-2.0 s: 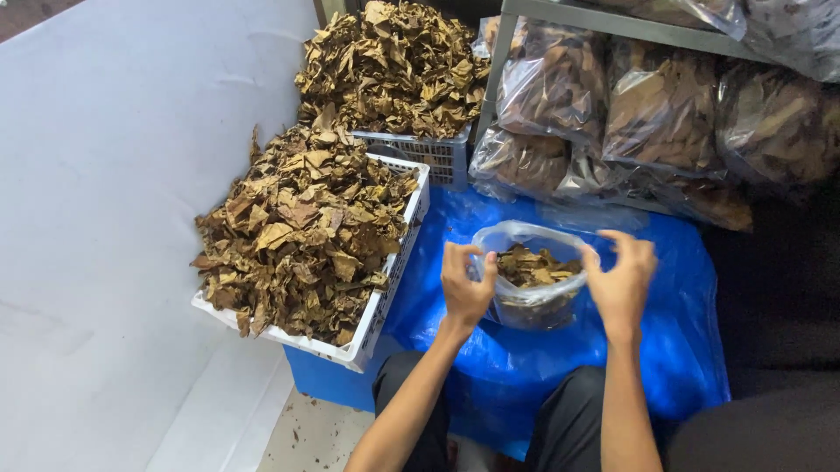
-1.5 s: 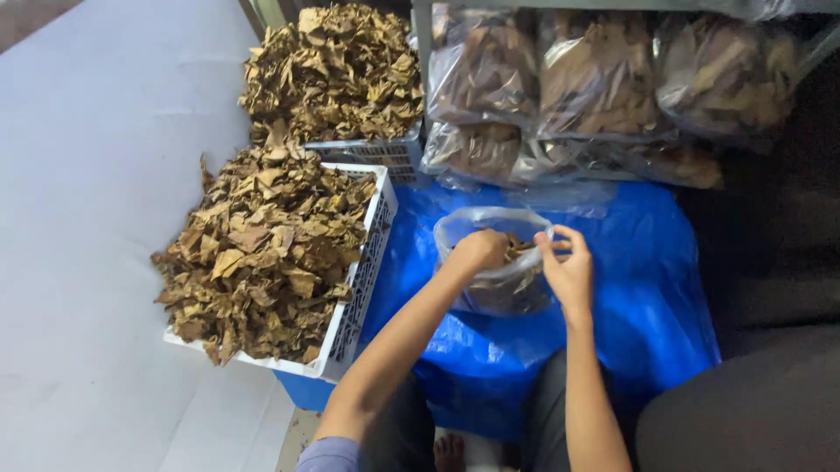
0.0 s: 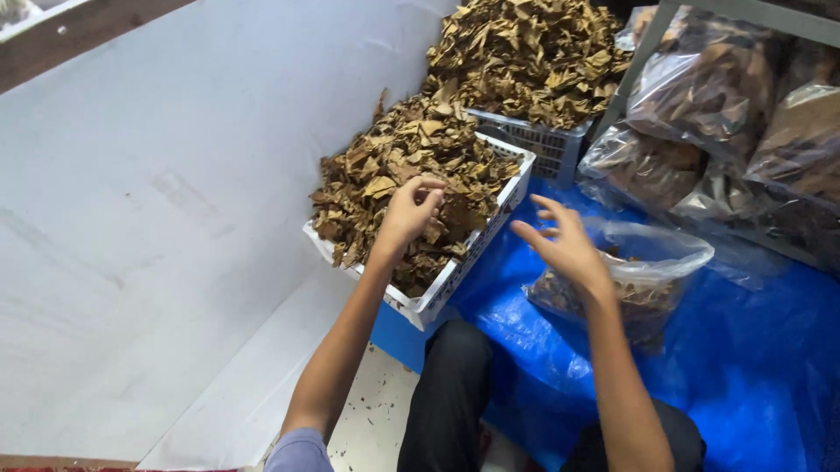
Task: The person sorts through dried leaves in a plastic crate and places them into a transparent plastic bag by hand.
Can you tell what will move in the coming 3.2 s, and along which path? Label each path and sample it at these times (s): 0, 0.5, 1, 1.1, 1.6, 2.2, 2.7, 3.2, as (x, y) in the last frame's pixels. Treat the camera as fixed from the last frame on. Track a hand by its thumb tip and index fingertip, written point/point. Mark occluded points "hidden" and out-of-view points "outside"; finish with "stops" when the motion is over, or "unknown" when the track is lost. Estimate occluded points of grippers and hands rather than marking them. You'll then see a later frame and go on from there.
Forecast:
handful of dried leaves: hidden hidden (454, 209) (456, 210) (465, 201) (463, 178) (544, 178) (609, 231)
left hand: (444, 198)/(448, 189) (429, 205)/(422, 208) (426, 203)/(428, 213) (430, 206)/(436, 217) (443, 192)/(470, 214) (422, 164)/(460, 169) (525, 142)/(542, 157) (607, 197)/(598, 208)
right hand: (516, 229)/(538, 200) (430, 213)/(442, 183) (440, 197)/(442, 185) (446, 191)/(448, 179) (464, 174)/(468, 164) (471, 164)/(472, 151) (558, 176)/(560, 166) (619, 221)/(625, 219)

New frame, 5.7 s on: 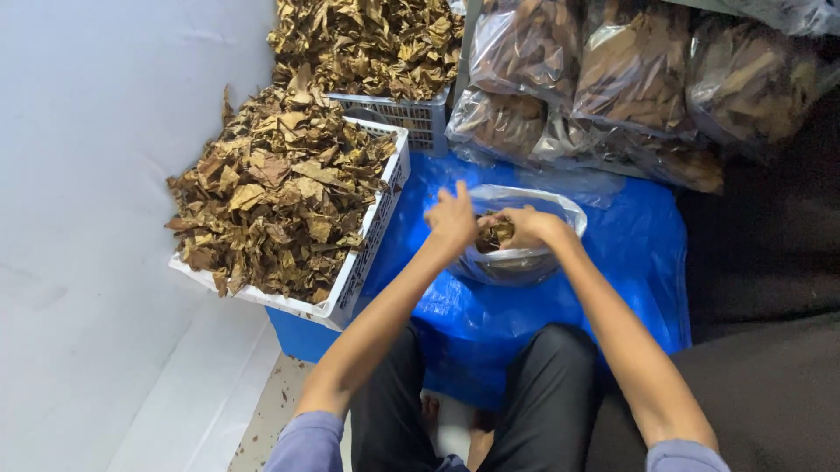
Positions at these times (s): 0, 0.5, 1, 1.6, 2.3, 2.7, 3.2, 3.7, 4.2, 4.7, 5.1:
open transparent plastic bag of leaves: (516, 241) (517, 235) (496, 237) (496, 237) (484, 274) (476, 289) (482, 272) (475, 251) (471, 259) (506, 239) (505, 253)
small dried leaf fragment: hidden hidden hidden hidden (494, 224) (494, 224) (497, 211) (500, 195) hidden hidden hidden
left hand: (484, 216)/(462, 187) (471, 213)/(475, 201) (438, 192)/(437, 184) (388, 193)/(395, 193) (439, 280)/(444, 245) (421, 268)/(433, 242) (442, 239)/(440, 228) (440, 202)/(439, 197) (424, 223)/(429, 217) (462, 210)/(472, 201) (441, 227)/(467, 201)
right hand: (503, 248)/(501, 217) (477, 242)/(476, 224) (453, 186)/(450, 177) (376, 141)/(378, 130) (525, 328)/(540, 301) (527, 247)/(527, 245) (495, 256)/(494, 238) (498, 202)/(493, 187) (534, 247)/(544, 220) (561, 244)/(576, 228) (581, 221)/(580, 216)

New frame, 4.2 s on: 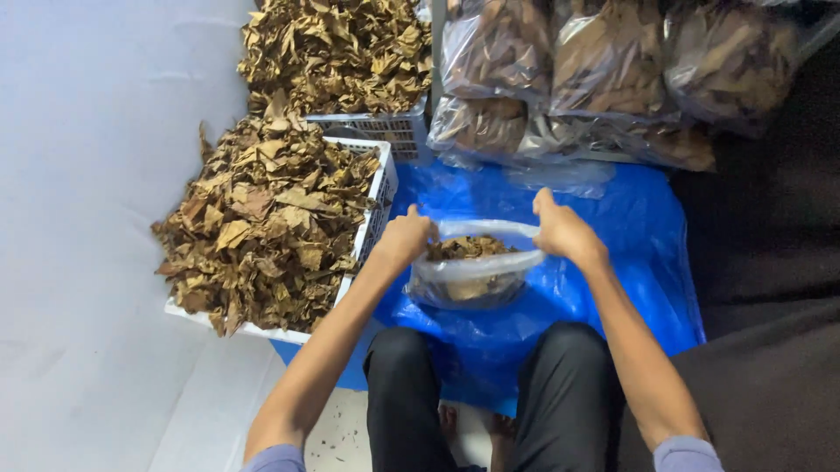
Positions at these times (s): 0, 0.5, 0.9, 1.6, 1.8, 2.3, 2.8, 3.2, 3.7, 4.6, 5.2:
open transparent plastic bag of leaves: (471, 265) (503, 240) (504, 255) (492, 238) (489, 236) (477, 231) stops
handful of dried leaves: hidden hidden hidden hidden hidden hidden (266, 147) (268, 137) (271, 132) (215, 126) (191, 125)
left hand: (419, 235)/(423, 228) (455, 216)/(464, 205) (437, 237)/(460, 205) (457, 221)/(449, 206) (466, 212)/(457, 198) (321, 169)/(328, 157) (226, 143)/(213, 141) (246, 133)/(227, 127) (246, 125)/(245, 132) (186, 116)/(202, 123) (151, 115)/(180, 112)
right hand: (533, 244)/(539, 216) (560, 239)/(573, 220) (577, 213)/(575, 208) (551, 224)/(555, 207) (532, 217)/(543, 190) (376, 170)/(384, 152) (292, 133)/(316, 117) (260, 141)/(276, 118) (270, 149)/(265, 126) (223, 146)/(200, 123) (200, 143)/(169, 112)

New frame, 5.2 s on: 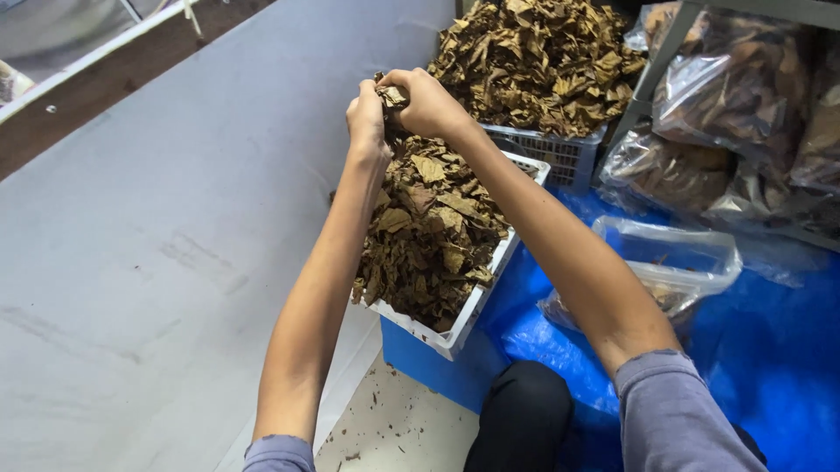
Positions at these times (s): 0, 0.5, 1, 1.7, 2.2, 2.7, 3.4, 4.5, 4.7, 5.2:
open transparent plastic bag of leaves: (660, 278) (660, 278) (660, 278) (660, 278) (633, 307) (624, 311) (623, 309) (617, 296) (611, 301) (630, 304)
handful of dried leaves: (391, 101) (449, 118) (624, 205) (643, 266) (639, 283) hidden hidden hidden hidden hidden
left hand: (367, 84)/(387, 87) (430, 103)/(451, 106) (614, 180)/(612, 188) (625, 250)/(594, 249) (631, 273)/(613, 256) (592, 269)/(575, 259) (666, 331)/(672, 316) (623, 318)/(618, 287) (619, 308)/(618, 277) (650, 320)/(644, 282)
right hand: (395, 119)/(380, 84) (472, 136)/(444, 105) (633, 207)/(617, 186) (649, 304)/(654, 284) (645, 308)/(662, 281) (660, 302)/(674, 301) (701, 305)/(703, 300) (693, 321)/(700, 314) (691, 331)/(694, 329) (715, 318)/(716, 318)

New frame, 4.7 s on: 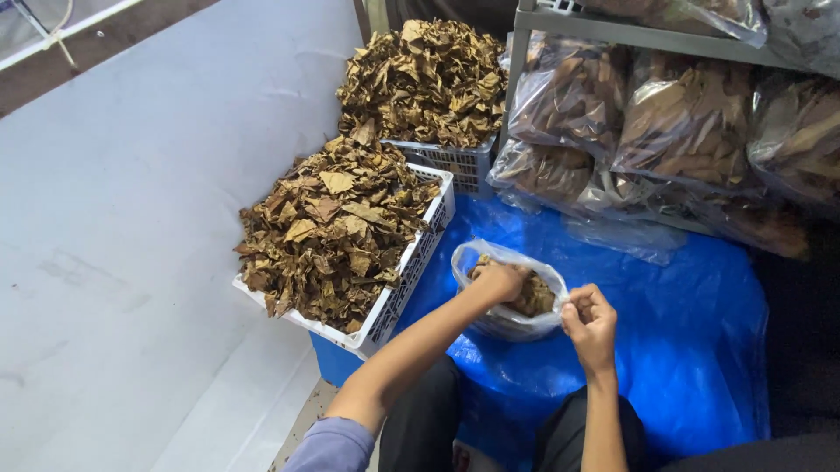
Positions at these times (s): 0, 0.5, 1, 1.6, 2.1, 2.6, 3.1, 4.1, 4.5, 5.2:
open transparent plastic bag of leaves: (512, 291) (520, 289) (491, 282) stops
handful of dried leaves: hidden hidden hidden (328, 168) (341, 165) (343, 167) (332, 150) (299, 125) (334, 131) (488, 241)
left hand: (527, 298)/(526, 271) (535, 301)/(531, 269) (364, 243)/(367, 236) (296, 162)/(291, 159) (326, 149)/(315, 152) (339, 156)/(337, 161) (315, 133)/(312, 140) (274, 103)/(287, 101) (311, 110)/(334, 119) (479, 212)/(487, 211)
right hand: (565, 305)/(566, 303) (577, 290)/(581, 290) (535, 251)/(540, 249) (354, 169)/(378, 171) (346, 162)/(369, 160) (339, 173)/(341, 161) (328, 158)/(326, 140) (296, 126)/(284, 112) (335, 137)/(323, 118) (483, 244)/(480, 229)

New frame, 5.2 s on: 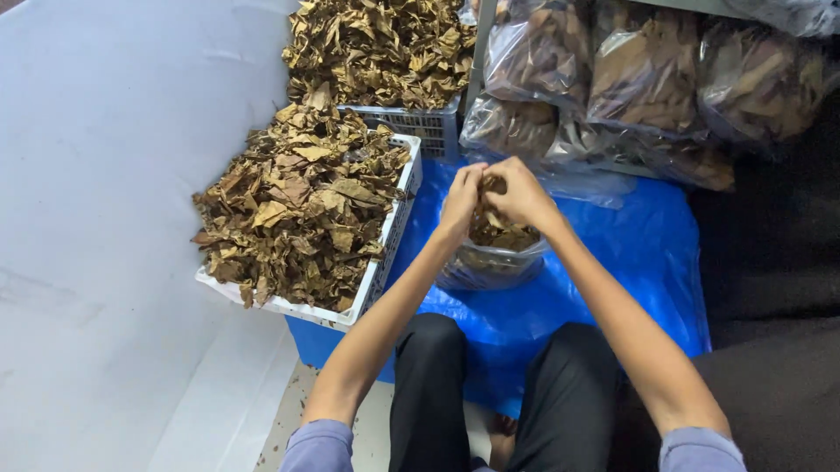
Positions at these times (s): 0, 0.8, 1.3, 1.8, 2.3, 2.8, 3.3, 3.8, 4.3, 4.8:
open transparent plastic bag of leaves: (491, 249) (491, 249) (502, 256) (495, 253) (499, 250) (501, 255) (493, 254) (493, 271) (508, 278) (494, 282)
handful of dried leaves: (491, 197) (506, 233) hidden hidden hidden hidden hidden hidden hidden hidden
left hand: (480, 167)/(485, 166) (481, 235)/(479, 224) (507, 241)/(508, 236) (490, 239)/(489, 240) (521, 276)/(527, 249) (507, 252)/(521, 230) (522, 274)/(528, 261) (461, 260)/(463, 246) (502, 250)/(492, 244) (438, 258)/(438, 250)
right hand: (488, 200)/(484, 185) (519, 260)/(504, 251) (538, 228)/(531, 222) (527, 208)/(525, 209) (531, 202)/(530, 200) (539, 234)/(561, 205) (538, 232)/(535, 223) (554, 237)/(552, 235) (544, 256)/(545, 245) (468, 265)/(453, 264)

